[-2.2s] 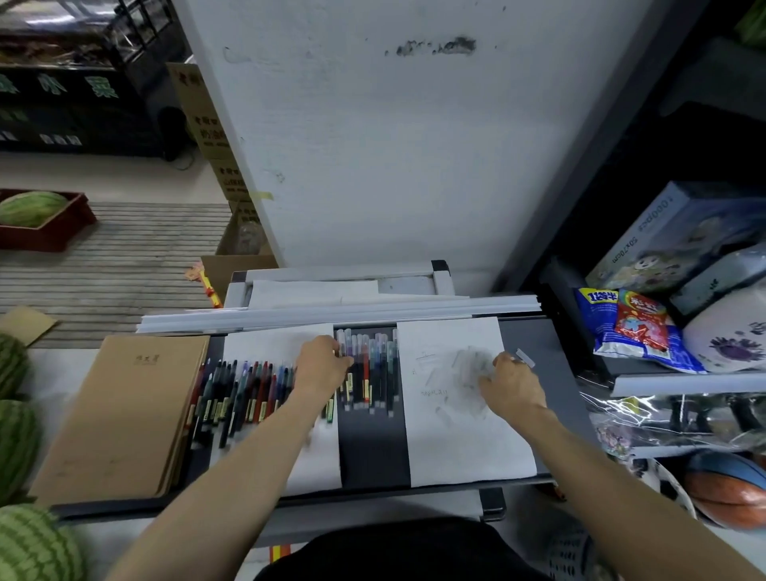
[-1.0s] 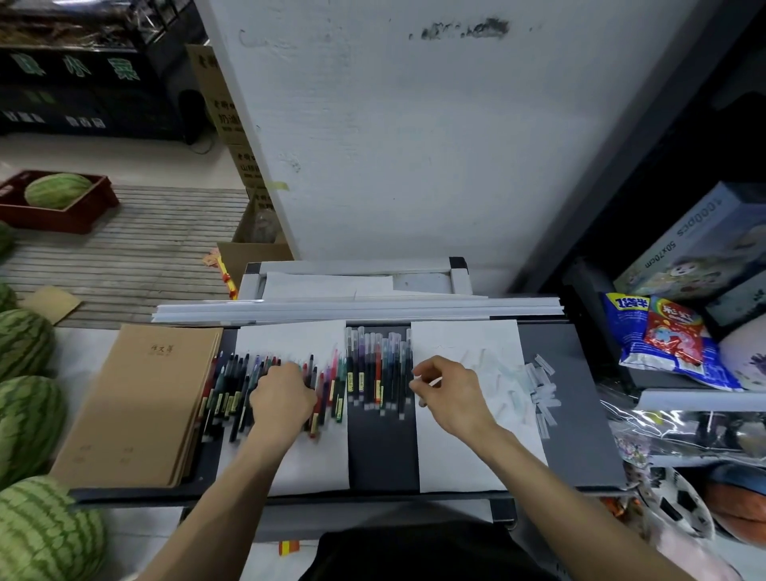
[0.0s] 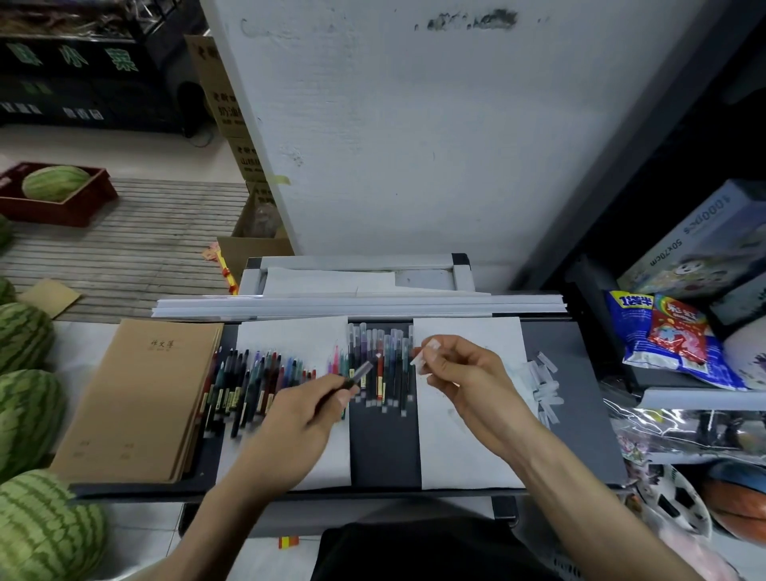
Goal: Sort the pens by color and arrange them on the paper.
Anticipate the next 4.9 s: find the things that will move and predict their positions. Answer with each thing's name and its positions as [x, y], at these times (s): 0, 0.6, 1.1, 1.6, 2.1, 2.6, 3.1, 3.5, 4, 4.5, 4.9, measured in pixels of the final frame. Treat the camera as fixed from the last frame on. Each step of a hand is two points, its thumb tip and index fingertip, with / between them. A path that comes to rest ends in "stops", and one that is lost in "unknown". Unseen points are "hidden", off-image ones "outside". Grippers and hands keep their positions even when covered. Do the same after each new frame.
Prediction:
black gel pen: [341, 388] [374, 396] [390, 391] [383, 375] [375, 383] stops
green gel pen: hidden hidden hidden hidden [294, 390] [296, 386] [306, 377] [358, 392] [387, 395] [415, 378] [403, 403]
clear pen cap: [423, 355] [411, 366] [406, 366] [394, 361] [383, 355] [383, 355] [383, 355] [383, 355] [383, 355] hidden hidden
clear pen cap: hidden hidden hidden hidden hidden hidden [403, 378] [431, 368] [423, 380] [449, 359] [425, 351]
left hand: [345, 390]/[357, 400] [374, 397]/[384, 414] [390, 399]/[382, 422] [378, 372]/[373, 386] [361, 380]/[355, 391] [299, 395]/[285, 406] [311, 383]/[307, 399] [362, 395]/[355, 417] [383, 392]/[379, 416] [419, 377]/[414, 398] [362, 405]/[357, 419]
right hand: [426, 355]/[421, 354] [413, 368]/[413, 368] [427, 370]/[428, 377] [516, 375]/[517, 364] [513, 365]/[515, 374] [435, 381]/[436, 378] [406, 382]/[406, 383] [426, 374]/[418, 369] [421, 381]/[413, 383] [422, 372]/[414, 387] [408, 369]/[415, 390]

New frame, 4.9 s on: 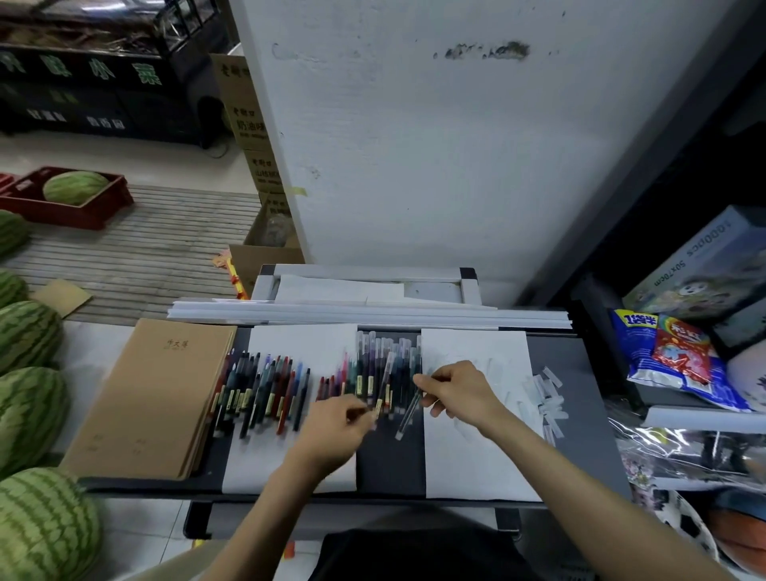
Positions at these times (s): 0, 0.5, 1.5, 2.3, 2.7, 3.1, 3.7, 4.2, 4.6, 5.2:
green gel pen: [412, 409] [407, 386] stops
pink gel pen: [345, 374] [345, 374] [350, 361] [428, 359] hidden hidden hidden [417, 354] [428, 398] [438, 409]
clear pen cap: [435, 359] [415, 354] [408, 357] hidden hidden hidden hidden hidden hidden hidden
clear pen cap: hidden hidden hidden hidden [473, 354] [474, 334] [429, 360] [423, 355] [420, 359] [418, 365]
left hand: [371, 410]/[365, 423] [343, 408]/[335, 406] [329, 388]/[320, 401] [362, 389]/[356, 415] [406, 375]/[407, 390] [409, 363]/[412, 379] [395, 372]/[391, 399] [371, 383]/[354, 414] [329, 393]/[321, 397] [322, 398]/[323, 398]
right hand: [417, 376]/[423, 397] [399, 367]/[423, 376] [524, 388]/[533, 380] [515, 386]/[514, 387] [488, 342]/[474, 345] [495, 327]/[480, 325] [449, 347]/[440, 353] [412, 373]/[406, 379] [420, 390]/[429, 403] [497, 368]/[504, 363]

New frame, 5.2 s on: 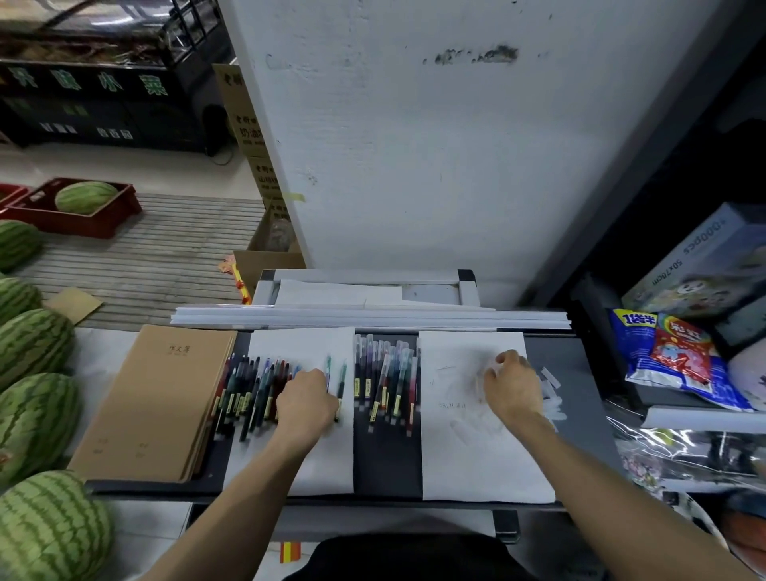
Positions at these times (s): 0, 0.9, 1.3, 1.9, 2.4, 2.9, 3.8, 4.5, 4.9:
teal gel pen: [327, 371] [328, 361] [336, 375] hidden hidden hidden [325, 387] [325, 376] [324, 372]
purple gel pen: hidden hidden hidden [336, 381] [388, 387] [395, 389] [405, 404] [371, 372] [368, 386]
clear pen cap: hidden hidden [387, 397] [405, 377] [422, 376] [422, 384] [429, 391] [373, 352] hidden
left hand: [319, 401]/[321, 401] [332, 369]/[320, 377] [335, 381]/[331, 388] [353, 372]/[338, 399] [396, 390]/[402, 396] [399, 390]/[380, 411] [414, 402]/[397, 430] [377, 371]/[364, 364] [320, 387]/[318, 383]
right hand: [494, 370]/[501, 364] [462, 361]/[464, 358] [393, 393]/[391, 392] [410, 374]/[402, 368] [438, 378]/[430, 372] [432, 387]/[423, 384] [432, 389]/[426, 380] [496, 411]/[498, 403] [474, 399]/[478, 389]

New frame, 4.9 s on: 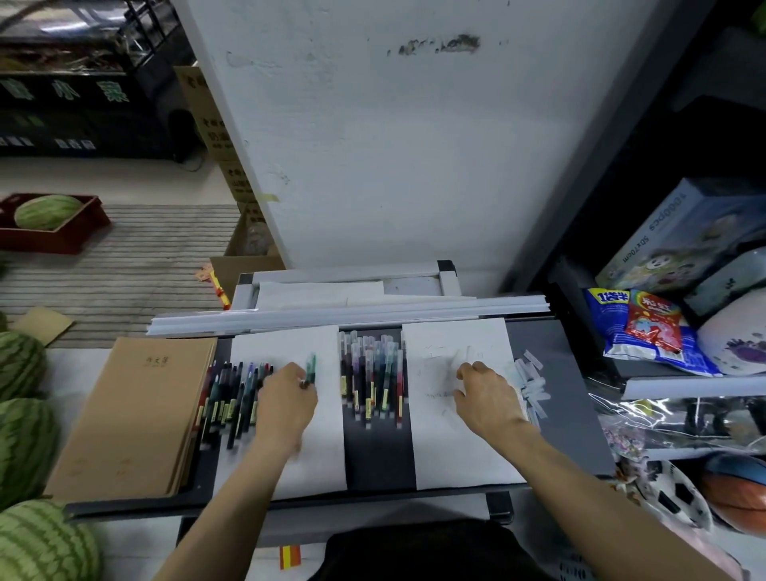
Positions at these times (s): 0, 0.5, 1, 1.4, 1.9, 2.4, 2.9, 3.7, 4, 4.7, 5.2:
teal gel pen: [310, 371] [310, 371] [312, 366] [359, 373] [355, 374] [378, 386] [366, 376] [368, 387] [368, 387] hidden hidden
dark green gel pen: [304, 387] [304, 387] [304, 387] [304, 387] [304, 387] [304, 387] [314, 382] [323, 378] [313, 387] [356, 365] [382, 371]
clear pen cap: hidden hidden [422, 356] [414, 348] [409, 356] [404, 373] hidden hidden hidden hidden hidden
left hand: [307, 387]/[304, 383] [308, 384]/[299, 392] [314, 371]/[311, 390] [358, 371]/[369, 369] [347, 374]/[358, 372] [378, 387]/[383, 392] [361, 373]/[351, 391] [327, 372]/[319, 375] [314, 384]/[302, 397] [364, 371]/[375, 368] [380, 375]/[384, 383]
right hand: [460, 386]/[464, 376] [463, 385]/[464, 380] [424, 365]/[421, 362] [420, 354]/[407, 349] [408, 360]/[396, 355] [398, 376]/[390, 376] [466, 400]/[463, 387] [451, 417]/[455, 414] [442, 411]/[445, 408] [426, 366]/[422, 360] [430, 348]/[426, 343]

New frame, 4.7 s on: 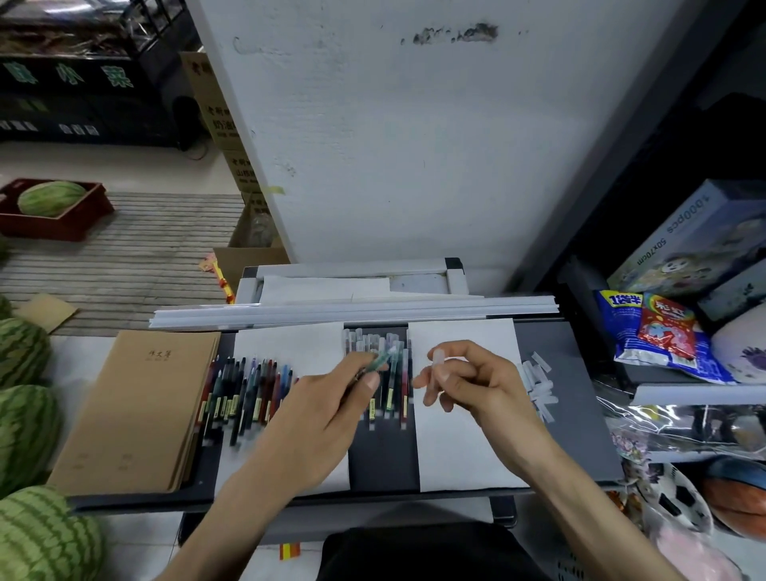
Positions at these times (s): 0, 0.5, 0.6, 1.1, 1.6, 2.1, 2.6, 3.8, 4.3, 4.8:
dark green gel pen: [365, 371] [391, 379] [391, 378] [394, 381] [373, 375] [371, 382] [372, 388] hidden hidden hidden
black gel pen: hidden hidden hidden hidden hidden hidden [302, 392] [353, 381] [368, 401] [381, 392]
clear pen cap: [438, 358] [436, 349] [428, 354] [415, 362] [375, 345] hidden hidden hidden hidden hidden
clear pen cap: hidden hidden hidden hidden hidden hidden hidden [409, 369] [399, 392] [404, 376]
left hand: [372, 376]/[382, 372] [389, 381]/[392, 388] [389, 378]/[394, 386] [399, 381]/[413, 401] [371, 360]/[371, 373] [368, 363]/[360, 367] [304, 395]/[297, 408] [362, 384]/[372, 373] [376, 392]/[381, 393] [385, 387]/[391, 400]
right hand: [435, 371]/[432, 365] [442, 354]/[437, 348] [427, 363]/[429, 358] [417, 366]/[418, 365] [472, 400]/[473, 388] [469, 370]/[475, 365] [466, 380]/[466, 355] [415, 369]/[402, 365] [413, 392]/[394, 392] [417, 385]/[411, 371]

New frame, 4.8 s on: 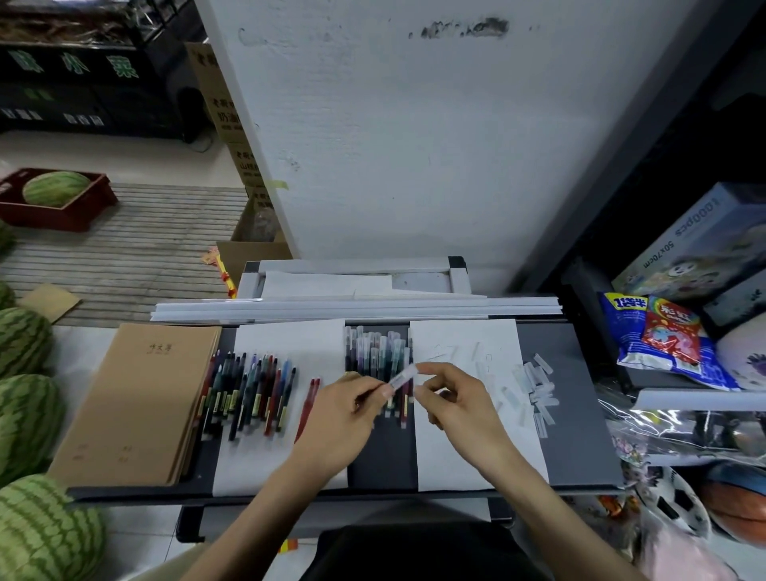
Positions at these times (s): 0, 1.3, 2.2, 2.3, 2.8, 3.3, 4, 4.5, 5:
black gel pen: [381, 392] [341, 372] stops
red gel pen: [305, 407] [308, 399] [310, 399] [309, 400] [367, 396] [370, 401] [392, 405] [417, 393] [414, 389]
clear pen cap: [405, 376] [340, 343] [340, 343] [340, 343] hidden hidden hidden hidden hidden
clear pen cap: hidden hidden [408, 405] [410, 401] [408, 375] [392, 384] hidden hidden [416, 364]
left hand: [385, 387]/[391, 399] [305, 412]/[306, 418] [312, 407]/[301, 410] [314, 407]/[302, 415] [369, 400]/[371, 421] [369, 404]/[380, 420] [402, 405]/[397, 429] [290, 397]/[284, 406] [293, 402]/[286, 411]
right hand: [418, 385]/[412, 371] [466, 407]/[462, 399] [405, 412]/[408, 407] [409, 407]/[406, 388] [419, 366]/[409, 369] [401, 379]/[401, 378] [404, 388]/[400, 405] [415, 358]/[423, 374] [440, 360]/[440, 369]

